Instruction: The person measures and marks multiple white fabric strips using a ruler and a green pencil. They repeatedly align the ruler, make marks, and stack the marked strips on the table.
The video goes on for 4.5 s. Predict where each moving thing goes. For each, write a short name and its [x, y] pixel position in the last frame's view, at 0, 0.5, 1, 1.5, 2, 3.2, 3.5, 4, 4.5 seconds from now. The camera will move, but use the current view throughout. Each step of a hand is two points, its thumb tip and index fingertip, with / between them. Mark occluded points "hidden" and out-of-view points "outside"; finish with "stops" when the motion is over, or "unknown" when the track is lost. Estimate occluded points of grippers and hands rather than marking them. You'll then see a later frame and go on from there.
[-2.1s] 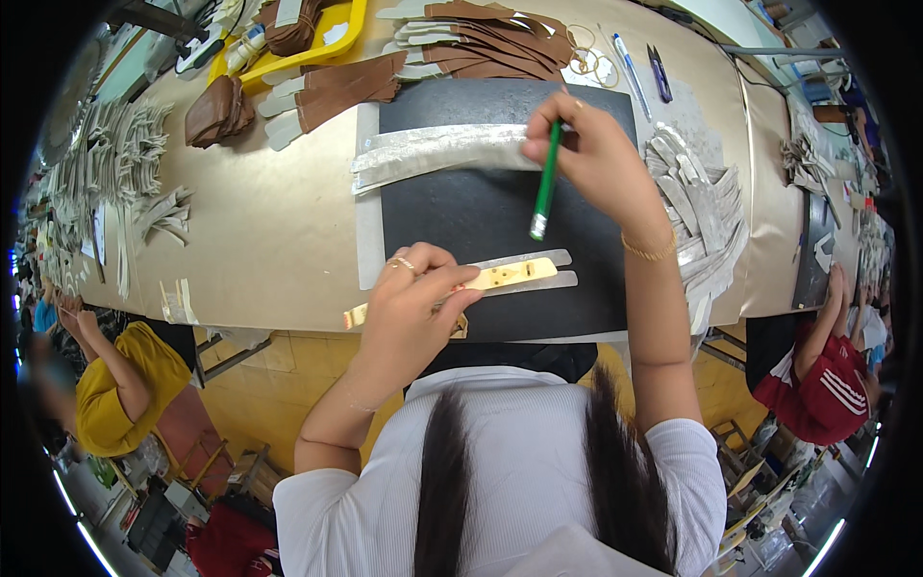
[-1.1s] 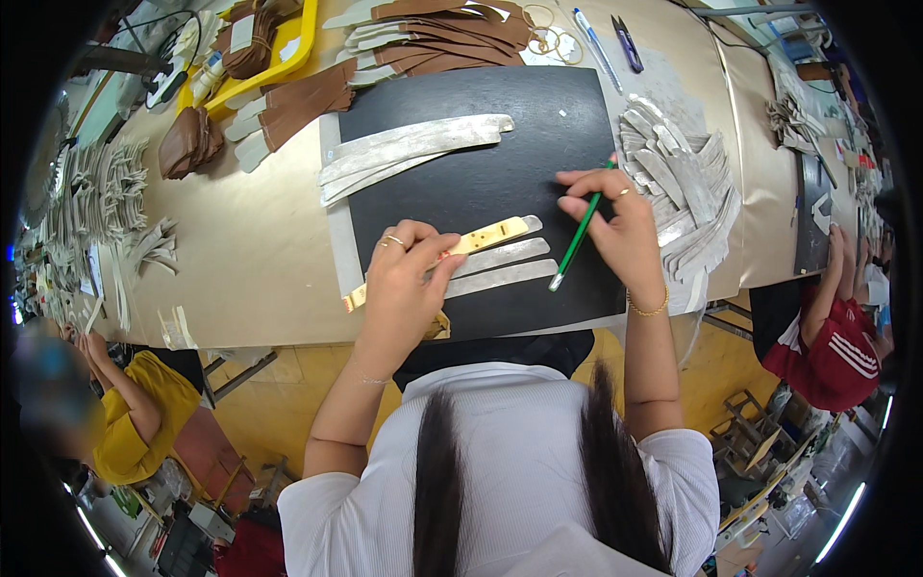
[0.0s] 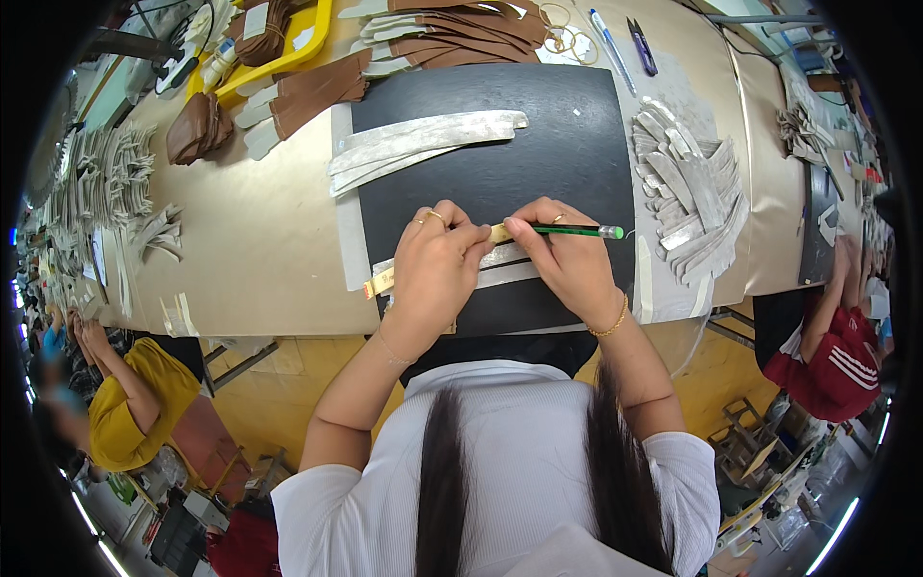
green pencil: [567, 229] [579, 210] [522, 165] [549, 214] [589, 206] [553, 212] [540, 222] [525, 132] [525, 145]
yellow ruler template: [451, 248] [457, 246] [432, 257] [388, 233] [438, 238] [445, 234] [444, 236] [449, 241] [415, 257]
white fabric strip: hidden hidden [403, 151] [447, 221] [450, 237] stops
left hand: [488, 243]/[485, 230] [488, 244]/[486, 232] [459, 259]/[455, 239] [400, 241]/[392, 221] [462, 243]/[457, 226] [477, 232]/[473, 223] [475, 232]/[473, 219] [477, 244]/[474, 229] [442, 259]/[436, 238]
right hand: [507, 224]/[519, 227] [511, 197]/[518, 192] [501, 153]/[503, 140] [523, 201]/[527, 193] [565, 185]/[574, 180] [497, 211]/[506, 210] [492, 217]/[504, 213] [500, 125]/[510, 108] [503, 133]/[501, 121]

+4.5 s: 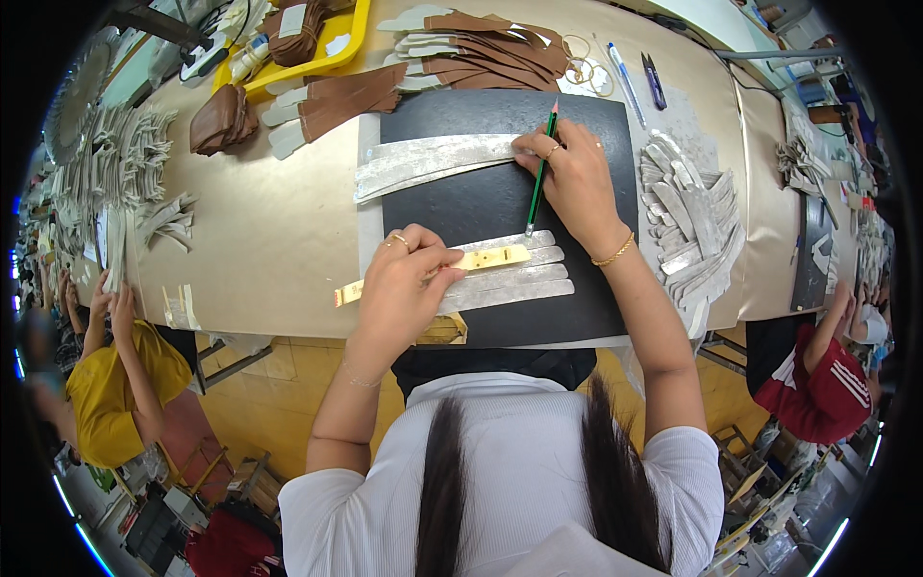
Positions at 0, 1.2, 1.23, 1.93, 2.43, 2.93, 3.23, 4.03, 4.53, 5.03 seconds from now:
green pencil: [542, 169] [542, 227] [550, 224] [578, 214] [599, 227] [585, 236] [553, 221] [539, 159] [548, 184] [537, 216]
yellow ruler template: [431, 267] [371, 235] [367, 236] [435, 240] [446, 234] [445, 234] [443, 236] [447, 242] [413, 262] [375, 239]
white fabric strip: hidden hidden hidden hidden hidden hidden hidden hidden [442, 154] [455, 224]
left hand: [457, 271]/[453, 251] [385, 246]/[375, 227] [380, 245]/[371, 227] [460, 246]/[456, 229] [470, 241]/[468, 222] [473, 237]/[471, 224] [474, 235]/[472, 228] [477, 247]/[475, 232] [436, 267]/[435, 249] [392, 242]/[387, 224]
right hand: [522, 156]/[522, 144] [522, 214]/[530, 207] [534, 210]/[540, 204] [551, 202]/[560, 184] [575, 203]/[581, 190] [529, 212]/[528, 203] [499, 216]/[510, 219] [519, 154]/[521, 132] [524, 169]/[525, 159] [515, 206]/[519, 197]

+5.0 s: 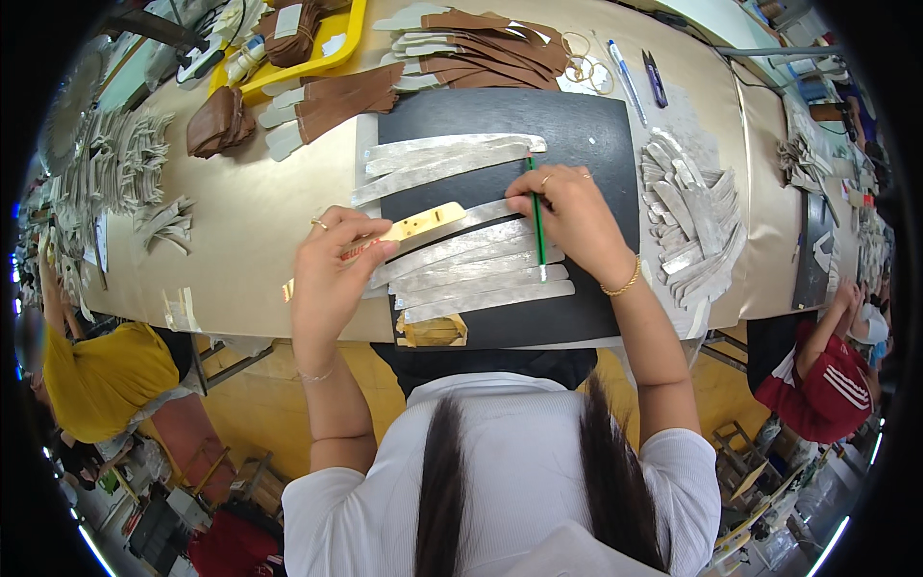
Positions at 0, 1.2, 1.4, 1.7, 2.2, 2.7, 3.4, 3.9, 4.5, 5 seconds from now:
green pencil: [537, 216] [583, 211] [591, 211] [584, 217] [528, 206] [532, 164] [559, 198] [591, 190] [587, 195] [608, 204]
yellow ruler template: [374, 241] [445, 226] [445, 226] [444, 227] [443, 228] [445, 232] [373, 217] [439, 219] stops
white fabric strip: hidden hidden hidden hidden hidden [440, 165] [462, 199] hidden hidden hidden
left hand: [391, 244]/[385, 226] [470, 228]/[465, 213] [470, 228]/[465, 213] [469, 227]/[467, 214] [470, 224]/[469, 214] [476, 234]/[474, 221] [394, 220]/[388, 204] [464, 222]/[462, 205] stops
right hand: [514, 206]/[519, 198] [556, 198]/[561, 183] [565, 184]/[562, 168] [530, 188]/[525, 169] [486, 205]/[499, 206] [518, 160]/[515, 148] [544, 184]/[544, 180] [572, 171]/[575, 157] [568, 177]/[572, 166] [538, 181]/[534, 171]

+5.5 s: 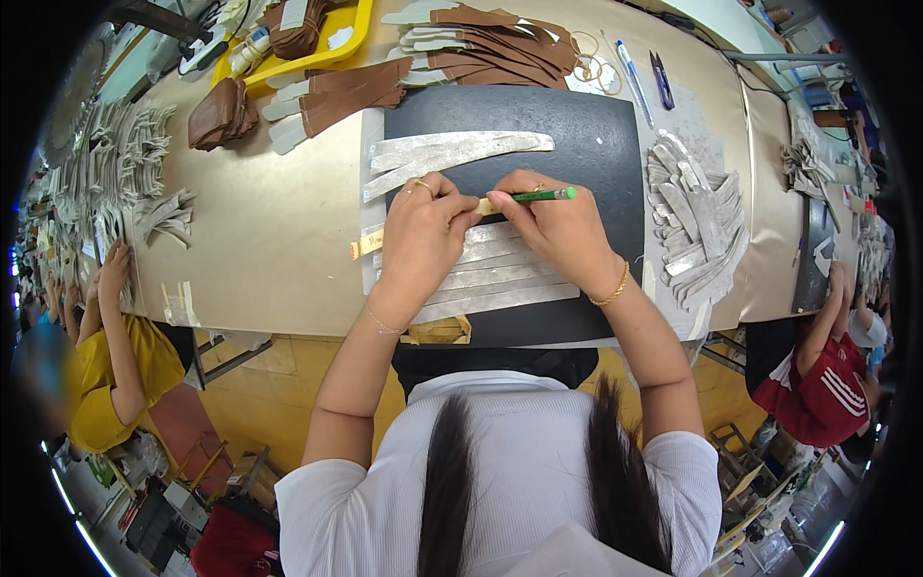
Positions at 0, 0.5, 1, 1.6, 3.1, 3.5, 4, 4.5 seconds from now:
green pencil: [531, 196] [541, 150] [546, 162] [535, 187] [606, 206] [548, 184] [583, 183] [549, 156]
yellow ruler template: [443, 215] [447, 217] [399, 221] [365, 205] [442, 202] [442, 202] [444, 202] [384, 208]
white fabric strip: hidden [447, 153] [447, 159] [439, 192] hidden hidden hidden [462, 198]
left hand: [473, 216]/[471, 207] [475, 220]/[472, 204] [417, 226]/[413, 205] [378, 211]/[371, 193] [469, 207]/[467, 190] [471, 204]/[469, 191] [473, 203]/[469, 190] [405, 211]/[400, 195]
right hand: [492, 197]/[502, 200] [527, 148]/[528, 129] [529, 151]/[530, 141] [512, 176]/[514, 172] [562, 168]/[563, 154] [499, 184]/[505, 185] [518, 162]/[521, 154] [529, 155]/[535, 147]

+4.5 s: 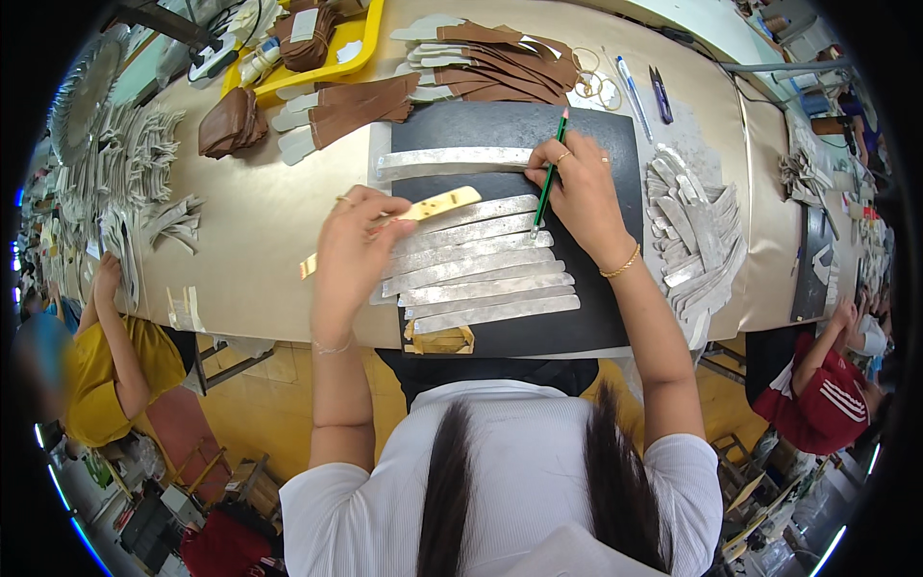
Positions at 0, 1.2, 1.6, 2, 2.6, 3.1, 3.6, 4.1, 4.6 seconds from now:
green pencil: [549, 170] [601, 188] [600, 191] [544, 174] [554, 167] [556, 151] [599, 153] [600, 155] [551, 116]
yellow ruler template: [389, 221] [444, 198] [445, 199] [441, 199] [440, 200] [400, 169] [451, 150] stops
white fabric strip: [461, 157] hidden hidden hidden hidden [450, 201] stops
white fabric strip: [460, 167] [460, 167] [460, 167] [460, 167] [460, 167] [475, 153] hidden hidden hidden
left hand: [409, 224]/[404, 208] [469, 204]/[464, 190] [470, 203]/[465, 186] [472, 201]/[466, 186] [473, 201]/[466, 189] [425, 175]/[419, 160] [474, 159]/[473, 144] stops
right hand: [530, 170]/[535, 162] [580, 173]/[584, 162] [577, 170]/[577, 155] [494, 179]/[501, 181] [508, 162]/[508, 162] [544, 156]/[542, 145] [567, 134]/[591, 148] [575, 131]/[586, 141] [507, 126]/[507, 124]

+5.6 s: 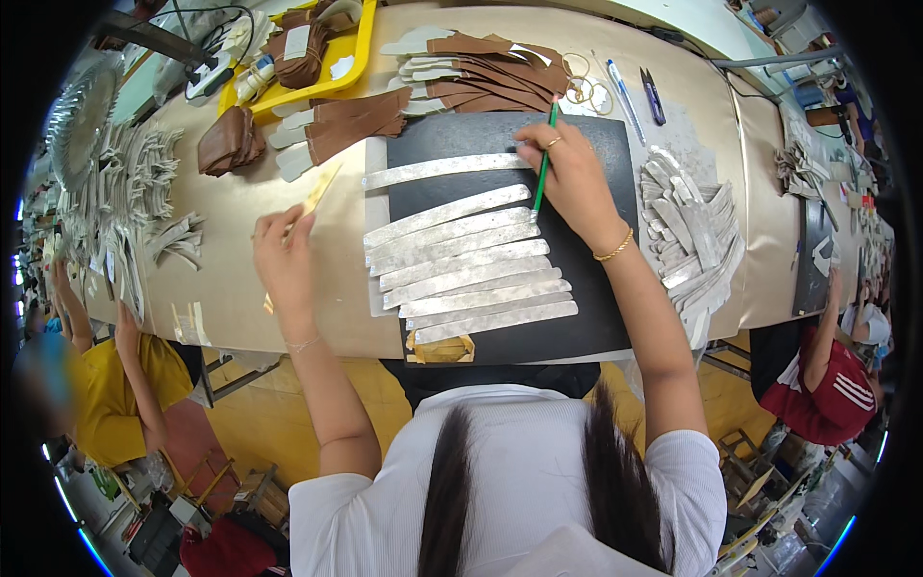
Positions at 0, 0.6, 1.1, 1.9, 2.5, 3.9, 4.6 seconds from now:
green pencil: [545, 159] [511, 193] [514, 198] [523, 232] [523, 229] [535, 249] [529, 244]
yellow ruler template: [298, 224] [284, 261] stops
white fabric strip: [450, 229] [450, 229] [450, 229] [447, 245] [447, 246] [451, 265] [453, 250]
white fabric strip: [444, 211] [444, 211] [446, 209] [444, 235] [446, 238] [456, 253] [455, 238]
white fabric strip: [446, 166] [435, 200] [444, 204] [444, 233] [446, 238] [455, 252] [455, 238]
left hand: [313, 217]/[302, 209] [394, 212]/[381, 202] [408, 222]/[394, 212] [397, 252]/[387, 241] [401, 259]/[385, 250] [405, 284]/[391, 277] [400, 269]/[384, 253]
right hand: [518, 154]/[524, 140] [478, 197]/[487, 185] [496, 199]/[500, 188] [498, 237]/[502, 213] [508, 235]/[513, 224] [511, 253]/[517, 235] [512, 247]/[511, 231]

